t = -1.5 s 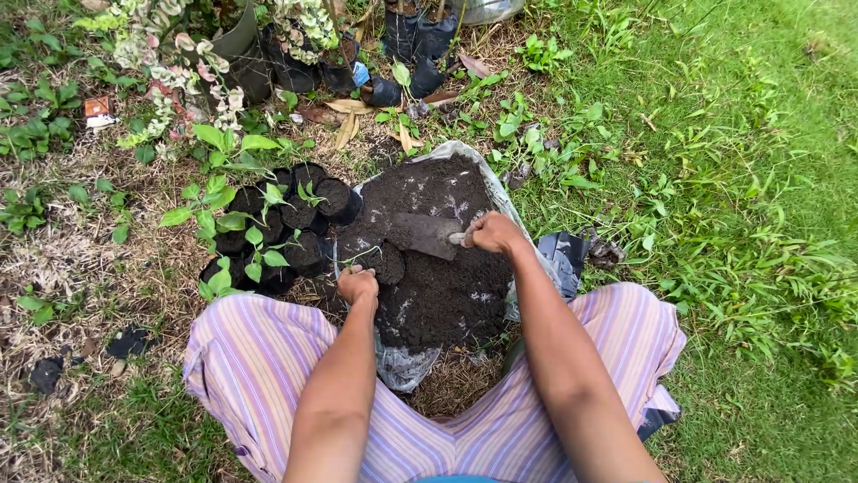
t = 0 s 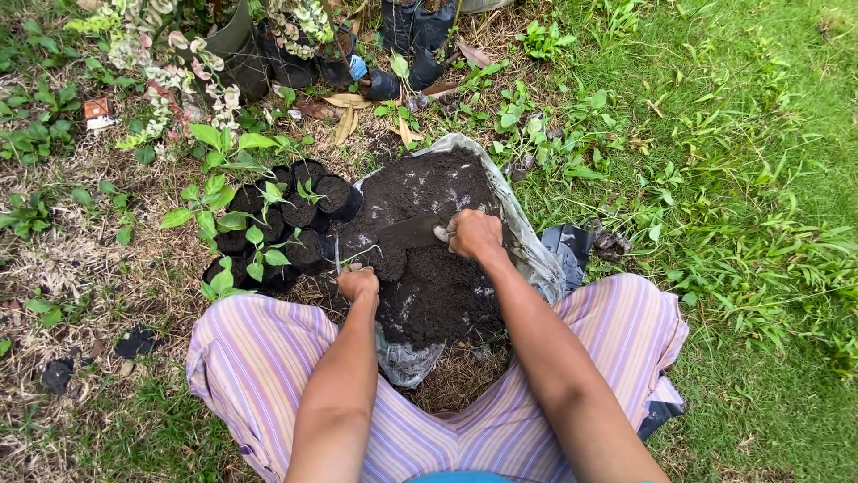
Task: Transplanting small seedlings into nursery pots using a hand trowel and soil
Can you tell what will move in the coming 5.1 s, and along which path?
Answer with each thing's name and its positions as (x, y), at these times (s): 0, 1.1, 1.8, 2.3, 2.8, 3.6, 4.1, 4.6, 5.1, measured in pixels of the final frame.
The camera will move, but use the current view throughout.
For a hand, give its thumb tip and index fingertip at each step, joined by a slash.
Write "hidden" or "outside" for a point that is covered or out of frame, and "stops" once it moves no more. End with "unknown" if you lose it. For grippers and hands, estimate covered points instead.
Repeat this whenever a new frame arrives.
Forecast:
metal hand trowel: (421, 232) (423, 237) (438, 221) (477, 210) (477, 217) (479, 227) stops
left hand: (351, 268)/(357, 264) (346, 268)/(352, 266) (349, 267)/(352, 262) (367, 268)/(363, 262) (368, 266)/(365, 260) (371, 258)/(369, 261) (384, 272)/(365, 258) (378, 263)/(378, 282) (383, 278)/(381, 254)
right hand: (460, 242)/(451, 233) (452, 249)/(450, 236) (462, 237)/(468, 226) (480, 231)/(492, 224) (480, 244)/(496, 228) (413, 283)/(405, 245) (418, 291)/(399, 254) stops

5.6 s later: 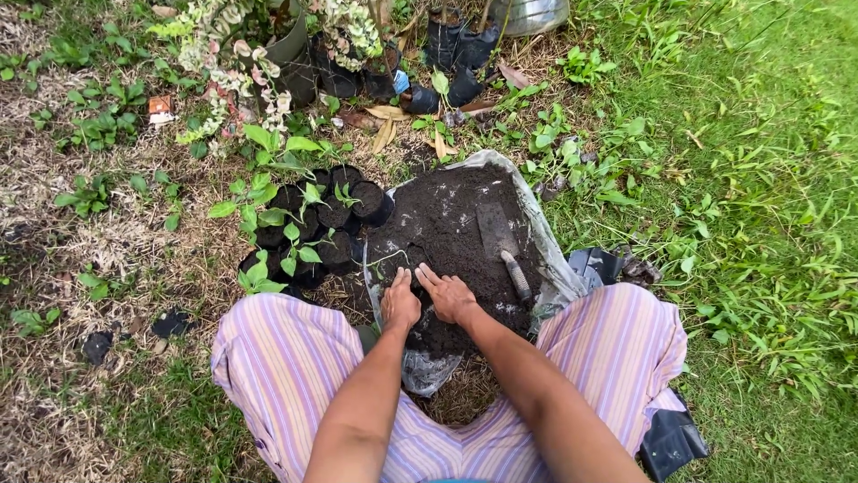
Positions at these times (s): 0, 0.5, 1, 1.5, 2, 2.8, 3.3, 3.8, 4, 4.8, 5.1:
left hand: (409, 297)/(406, 269) (412, 297)/(406, 271) (413, 287)/(402, 261) (411, 290)/(402, 259) (408, 291)/(403, 263) (407, 294)/(414, 283) (407, 278)/(404, 268) (396, 270)/(392, 272) (399, 268)/(386, 275) (398, 271)/(394, 276) (398, 273)/(395, 279)
right hand: (437, 306)/(419, 268) (435, 300)/(417, 272) (427, 296)/(419, 257) (430, 299)/(413, 260) (432, 295)/(413, 260) (436, 293)/(421, 285) (426, 276)/(425, 266) (427, 264)/(439, 271) stops

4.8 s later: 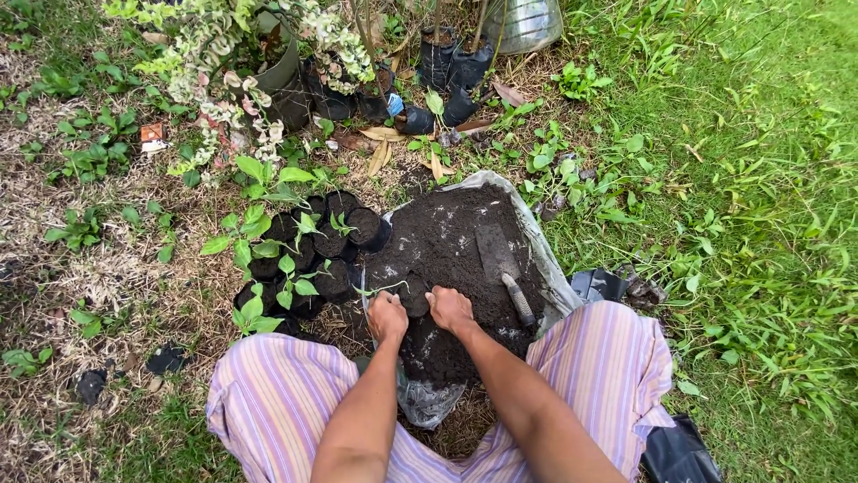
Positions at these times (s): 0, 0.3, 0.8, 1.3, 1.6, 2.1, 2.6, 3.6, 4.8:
black nursery pot with thin seedling: (412, 297) (411, 300) (413, 303) (413, 309) (409, 309) (397, 308) (387, 306) (339, 321) (320, 329)
left hand: (397, 296)/(392, 302) (397, 298)/(394, 304) (394, 301)/(392, 306) (395, 308)/(391, 314) (392, 309)/(387, 315) (380, 308)/(376, 316) (370, 305)/(366, 313) (324, 331)/(325, 337) (320, 340)/(321, 340)
right hand: (426, 294)/(436, 299) (427, 296)/(435, 301) (430, 301)/(436, 304) (431, 307)/(436, 309) (429, 307)/(435, 309) (415, 309)/(423, 309) (403, 306)/(410, 305) (353, 318)/(358, 315) (332, 317)/(333, 313)

